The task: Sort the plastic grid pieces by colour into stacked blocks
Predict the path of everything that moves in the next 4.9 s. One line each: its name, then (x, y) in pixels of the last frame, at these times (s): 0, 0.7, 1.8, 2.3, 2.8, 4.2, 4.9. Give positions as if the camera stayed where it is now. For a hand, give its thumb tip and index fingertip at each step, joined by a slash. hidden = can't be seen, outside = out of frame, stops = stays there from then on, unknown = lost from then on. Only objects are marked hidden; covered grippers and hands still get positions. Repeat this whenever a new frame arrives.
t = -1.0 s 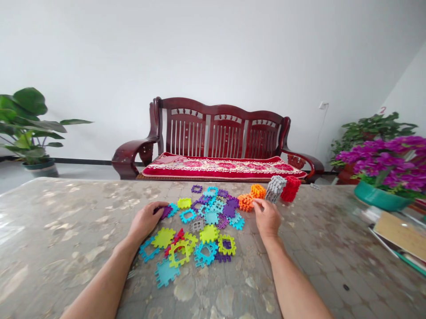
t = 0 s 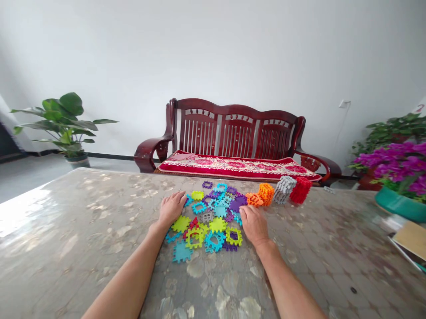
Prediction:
solid purple grid piece: (235, 206) (232, 209) (232, 216) (234, 221) stops
dark purple lattice piece: (233, 237) (241, 239) (242, 240) (245, 247) stops
lime square frame piece: (234, 236) (242, 239) (243, 239) (245, 246) stops
left hand: (185, 197)/(186, 194) (186, 193)/(185, 187) (221, 191)/(222, 187) (239, 192)/(238, 188) (236, 201)/(237, 199) (188, 202)/(188, 194) (193, 200)/(192, 192)
right hand: (242, 209)/(239, 211) (240, 210)/(236, 207) (235, 212)/(231, 213) (248, 205)/(244, 215) (251, 206)/(247, 211) (251, 204)/(256, 201) (237, 227)/(240, 211)

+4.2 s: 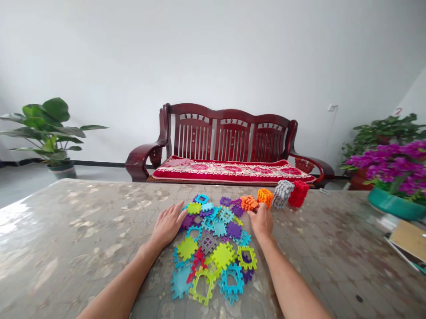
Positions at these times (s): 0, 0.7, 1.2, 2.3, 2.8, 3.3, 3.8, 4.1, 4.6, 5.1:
solid purple grid piece: (234, 229) (234, 229) (236, 227) (268, 220) stops
solid purple grid piece: (237, 210) (237, 210) (237, 210) (237, 210) (237, 210) (237, 210) (244, 218) (245, 217) (250, 218) (249, 218)
right hand: (250, 211)/(255, 207) (237, 237)/(239, 219) (242, 227)/(242, 217) (268, 222)/(270, 218) (266, 220)/(263, 214) (249, 225)/(238, 214) (248, 225)/(245, 226) (250, 220)/(249, 225) (259, 218)/(257, 215) (249, 224)/(251, 213)

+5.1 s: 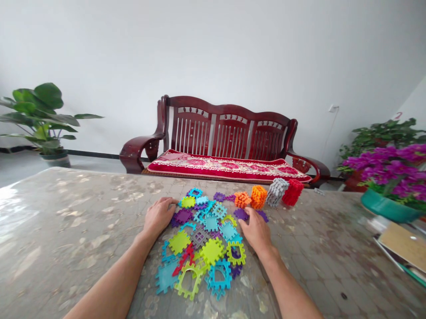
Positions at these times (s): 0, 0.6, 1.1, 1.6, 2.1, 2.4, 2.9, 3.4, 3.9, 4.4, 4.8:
solid purple grid piece: (242, 214) (261, 214) (261, 215) (261, 215) (259, 215) (259, 215) (259, 215) (259, 215) (259, 215) hidden hidden
purple lattice piece: (220, 197) (220, 197) (220, 197) (220, 197) (220, 197) (220, 197) (217, 196) (235, 205) (243, 221) (252, 213) (262, 213)
right hand: (242, 220)/(244, 210) (264, 217)/(273, 207) (260, 218)/(271, 207) (262, 216)/(263, 208) (232, 216)/(227, 216) (222, 200)/(218, 197) (217, 198)/(216, 190) (238, 200)/(235, 198) (244, 225)/(245, 211) (252, 219)/(255, 206) (265, 216)/(270, 206)

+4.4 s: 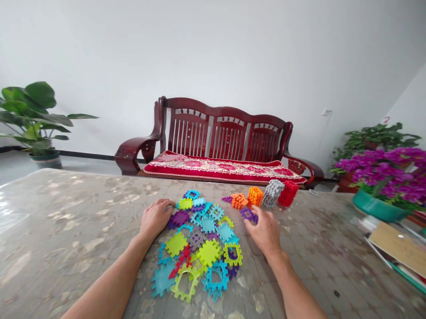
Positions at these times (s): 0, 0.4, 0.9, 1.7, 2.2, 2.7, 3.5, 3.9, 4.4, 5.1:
purple lattice piece: (249, 214) (259, 214) (258, 215) stops
dark purple lattice piece: (232, 255) (232, 255) (232, 255) (232, 255) (232, 255) (232, 255) (232, 255) (228, 250) (229, 248) (228, 233)
lime square frame piece: (233, 254) (233, 254) (233, 254) (233, 254) (233, 254) (230, 238) (230, 234) (232, 228) (229, 224) (229, 224)
blue heart cut-out piece: (216, 277) (216, 277) (216, 277) (216, 277) (216, 277) (216, 277) (216, 277) (217, 269) (209, 257) (208, 259)
solid lime grid piece: (209, 253) (209, 253) (209, 253) (209, 253) (209, 253) (209, 253) (209, 253) (210, 246) (206, 233) (205, 232)
solid lime grid piece: (176, 244) (176, 244) (176, 244) (176, 244) (176, 244) (176, 244) (176, 244) (176, 244) (162, 238) (165, 238)
left hand: (169, 209)/(175, 205) (169, 208)/(174, 206) (169, 209)/(174, 206) (170, 209)/(175, 205) (170, 209)/(175, 205) (170, 209)/(175, 205) (196, 222)/(195, 205) (218, 290)/(223, 240) (207, 242)/(208, 220) (160, 215)/(160, 209)
right hand: (249, 220)/(252, 208) (261, 217)/(267, 207) (258, 219)/(266, 207) (253, 218)/(255, 211) (229, 234)/(226, 229) (227, 227)/(225, 219) (223, 242)/(226, 218) (231, 230)/(230, 218) (225, 252)/(223, 235) (232, 230)/(230, 239)

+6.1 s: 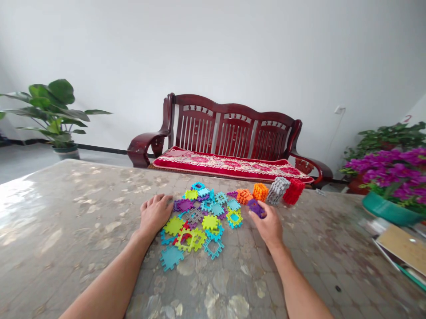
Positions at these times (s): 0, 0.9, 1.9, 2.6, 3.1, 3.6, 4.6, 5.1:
light purple window piece: hidden hidden hidden hidden hidden (228, 222) (238, 207) (238, 211)
right hand: (252, 212)/(257, 203) (257, 213)/(266, 202) (224, 219)/(222, 219) (221, 218)/(221, 219) (223, 215)/(222, 217) (239, 206)/(237, 205) (240, 207)/(240, 201) (239, 213)/(239, 207)

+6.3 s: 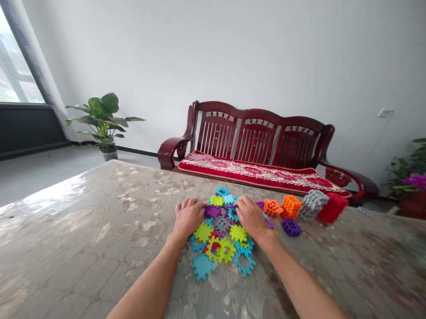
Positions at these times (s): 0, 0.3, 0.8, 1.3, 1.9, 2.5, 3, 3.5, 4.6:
purple cut-out piece: (233, 206) (241, 219) (239, 219) (244, 214) (292, 223) (290, 223) (296, 226) stops
left hand: (202, 209)/(206, 205) (202, 209)/(206, 205) (202, 209)/(206, 205) (202, 209)/(206, 205) (202, 209)/(206, 205) (202, 209)/(206, 205) (204, 203)/(205, 202) (232, 199)/(231, 195) (217, 199)/(221, 193)
right hand: (239, 208)/(234, 208) (254, 223)/(245, 220) (239, 222)/(238, 213) (244, 219)/(245, 207) (292, 222)/(296, 221) (287, 225)/(297, 218) (263, 223)/(262, 215) (262, 222)/(259, 216) (262, 221)/(258, 218)

